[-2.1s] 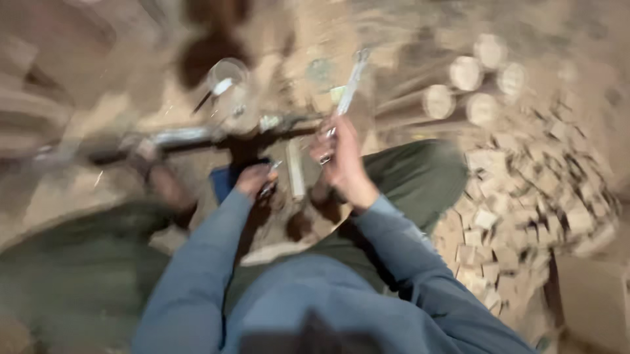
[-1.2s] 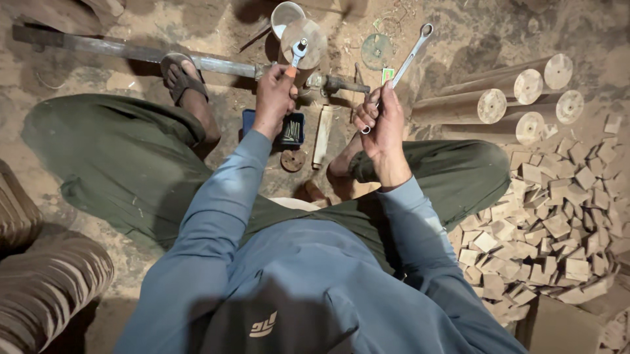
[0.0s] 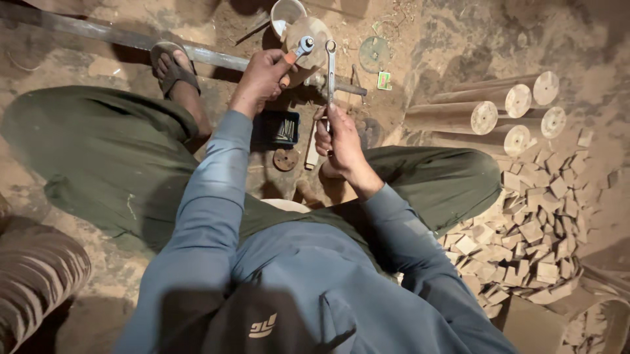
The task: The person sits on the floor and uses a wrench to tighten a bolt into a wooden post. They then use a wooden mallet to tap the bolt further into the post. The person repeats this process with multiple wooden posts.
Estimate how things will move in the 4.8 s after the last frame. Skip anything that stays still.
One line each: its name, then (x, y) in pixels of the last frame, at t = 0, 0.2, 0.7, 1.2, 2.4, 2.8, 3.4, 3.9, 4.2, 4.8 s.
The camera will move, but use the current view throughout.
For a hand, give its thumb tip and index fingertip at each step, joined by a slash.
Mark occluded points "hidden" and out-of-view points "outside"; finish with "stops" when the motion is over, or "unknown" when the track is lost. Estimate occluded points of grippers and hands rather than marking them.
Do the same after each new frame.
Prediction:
long silver ring wrench: (331, 96) (314, 96) (283, 87) (319, 99) (270, 82) (271, 79) (264, 79) (258, 74) stops
silver open-end wrench: (289, 60) (290, 58) (288, 59) (284, 65) (271, 41) (270, 43) (265, 38) stops
left hand: (294, 55)/(292, 71) (294, 55)/(292, 71) (294, 59)/(288, 71) (291, 60)/(282, 81) (277, 43)/(277, 67) (274, 37)/(273, 65) (272, 42)/(271, 62) (268, 33)/(270, 52) (263, 33)/(266, 49) (267, 34)/(269, 53)
right hand: (332, 107)/(320, 119) (315, 103)/(303, 114) (281, 89)/(271, 98) (321, 108)/(321, 120) (289, 53)/(294, 45) (287, 52)/(292, 46) (293, 61)/(292, 49) (280, 55)/(279, 42) (273, 63)/(280, 46) (279, 61)/(276, 30)

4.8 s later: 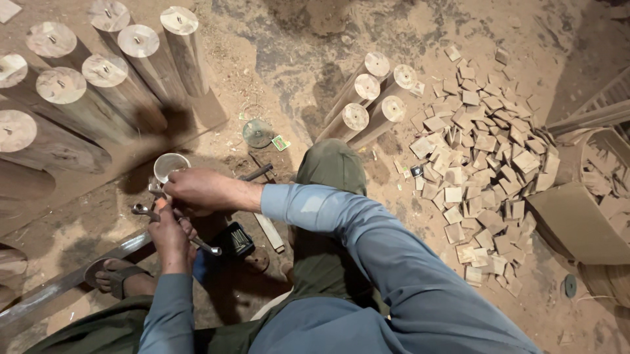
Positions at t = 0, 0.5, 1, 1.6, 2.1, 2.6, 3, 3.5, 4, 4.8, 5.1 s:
silver open-end wrench: (161, 205) (161, 205) (161, 207) (160, 208) (160, 206) (160, 207) (160, 207) (161, 207) (162, 207) (148, 219) (153, 206)
left hand: (164, 201)/(177, 210) (156, 203)/(176, 208) (165, 206)/(173, 206) (162, 204)/(172, 208) (165, 206)/(174, 210) (163, 205)/(172, 207) (166, 206)/(174, 210) (166, 207)/(173, 208) (163, 203)/(174, 208) (152, 204)/(165, 207) (159, 198)/(172, 203)
right hand: (186, 209)/(168, 194) (178, 212)/(172, 205) (186, 206)/(183, 193) (181, 209)/(179, 195) (183, 208)/(179, 191) (180, 207)/(172, 193) (181, 210)/(176, 196) (184, 208)/(179, 193) (181, 211)/(180, 201) (199, 214)/(174, 191) (210, 211)/(189, 185)

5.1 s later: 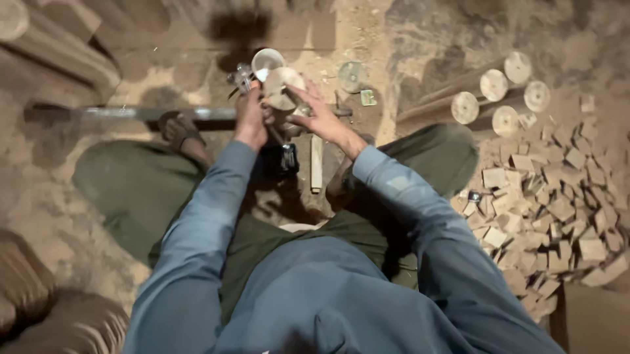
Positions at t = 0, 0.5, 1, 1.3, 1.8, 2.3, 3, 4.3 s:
long silver ring wrench: (262, 116) (261, 105) (253, 80) (252, 71) (260, 61) (257, 44) (259, 70) (157, 4)
silver open-end wrench: (248, 87) (250, 74) (251, 69) (250, 63) (258, 54) (256, 34) (258, 62) hidden
round wooden post: (283, 92) (283, 92) (283, 92) (283, 92) (283, 92) (283, 92) (283, 92) (299, 78)
steel bar clamp with screw handle: (187, 114) (187, 114) (187, 114) (187, 114) (213, 119) (206, 105) (202, 123) (193, 111)
left hand: (257, 82)/(263, 94) (257, 72)/(268, 86) (262, 73)/(262, 79) (263, 72)/(258, 77) (269, 61)/(267, 73) (269, 51)/(268, 58) (267, 69)/(265, 78) outside
right hand: (292, 120)/(289, 85) (298, 118)/(293, 88) (331, 103)/(321, 90) (366, 88)/(378, 92) (339, 98)/(343, 99) (370, 79)/(357, 84) (349, 109)/(351, 114) (296, 83)/(333, 39)

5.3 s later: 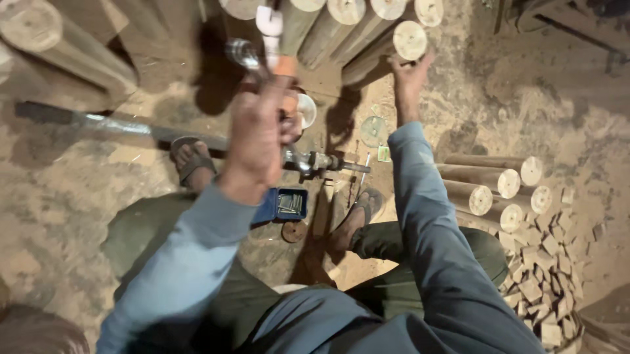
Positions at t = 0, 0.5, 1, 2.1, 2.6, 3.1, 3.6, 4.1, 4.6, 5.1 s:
long silver ring wrench: (268, 103) (312, 91) (255, 93) (265, 119) (293, 148) (329, 104) (328, 129) (325, 134) stops
silver open-end wrench: (272, 54) (324, 68) (254, 36) hidden hidden (339, 88) (332, 115) (327, 116) stops
round wooden post: (74, 54) (74, 54) (88, 47) (314, 142) (333, 179) (316, 177) (331, 170) (332, 168) stops
steel bar clamp with screw handle: (197, 141) (197, 141) (197, 141) (197, 141) (197, 141) (197, 141) (197, 141) (220, 136) (225, 136) (214, 142)
left hand: (286, 72)/(295, 92) (326, 113)/(341, 107) (247, 74)/(250, 71) (252, 60)/(248, 70) (300, 82)/(298, 100) (347, 111)/(336, 116) (335, 131)/(322, 121) (332, 128)/(321, 124) (334, 128)/(322, 120) (331, 133)/(320, 122)
right hand: (392, 58)/(427, 42) (256, 65)/(271, 22) (92, 60)/(57, 3) (341, 159)/(373, 110) (352, 200)/(357, 158) (321, 192)/(316, 159) (332, 185)/(345, 139) (348, 184)/(362, 175) (366, 147)/(370, 140) (380, 163)/(385, 157)

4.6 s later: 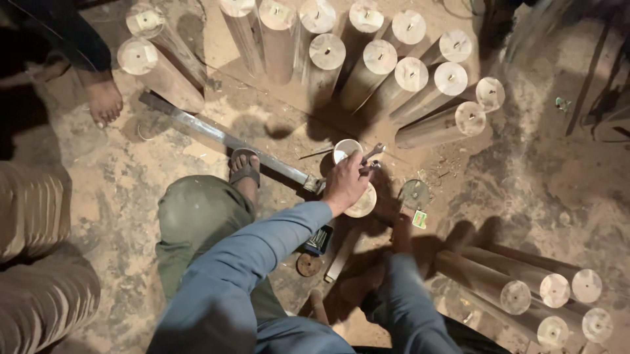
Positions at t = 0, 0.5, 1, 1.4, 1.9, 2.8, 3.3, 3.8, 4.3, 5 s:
steel bar clamp with screw handle: (274, 164) (264, 166) (259, 159) (262, 160) (264, 157) (264, 156) (264, 149) (274, 156) (289, 155) (279, 164)
right hand: (398, 207)/(403, 202) (407, 224)/(414, 221) (389, 246)/(395, 242) (404, 209)/(406, 206) (396, 236)/(400, 235) (384, 229)/(389, 230) (379, 248)/(384, 247) (396, 254)/(394, 256) (422, 253)/(408, 246) (438, 199)/(437, 204)

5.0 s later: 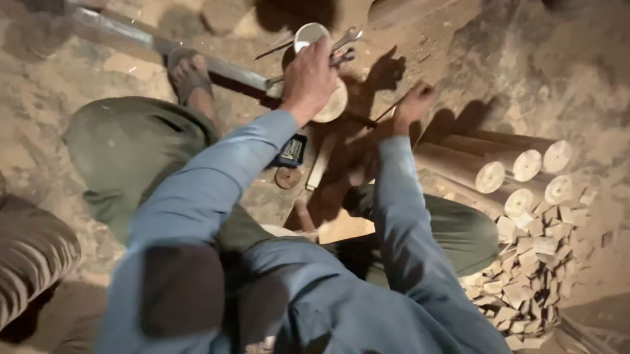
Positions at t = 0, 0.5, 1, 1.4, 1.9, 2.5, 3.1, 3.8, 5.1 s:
long silver ring wrench: (315, 67) (298, 53) (289, 49) (312, 110) (329, 159) (326, 154) (322, 159) (324, 164) (325, 163)
silver open-end wrench: (336, 46) (314, 24) outside (310, 53) (331, 114) (328, 109) (328, 111) (332, 118) (335, 117)
round wooden post: (327, 100) (333, 85) stops
small threaded bolt: hidden hidden hidden (354, 158) (357, 163) (353, 154) (352, 151) (356, 153) (364, 147)
small dark metal nuts: hidden hidden (298, 35) (321, 98) (342, 151) (336, 146) hidden hidden hidden
left hand: (333, 65)/(327, 41) (284, 9)/(291, 4) (293, 11)/outside (321, 69)/(343, 57) (347, 139)/(359, 116) (346, 127)/(353, 115) (348, 133)/(352, 121) (352, 136)/(357, 127) (353, 138)/(353, 132)
right hand: (424, 78)/(424, 84) (297, 140)/(297, 134) (297, 138)/(298, 135) (363, 169)/(360, 153) (364, 170)/(370, 164) (355, 165)/(360, 160) (362, 165)/(370, 168) (367, 161)/(374, 160) (374, 153)/(385, 141)

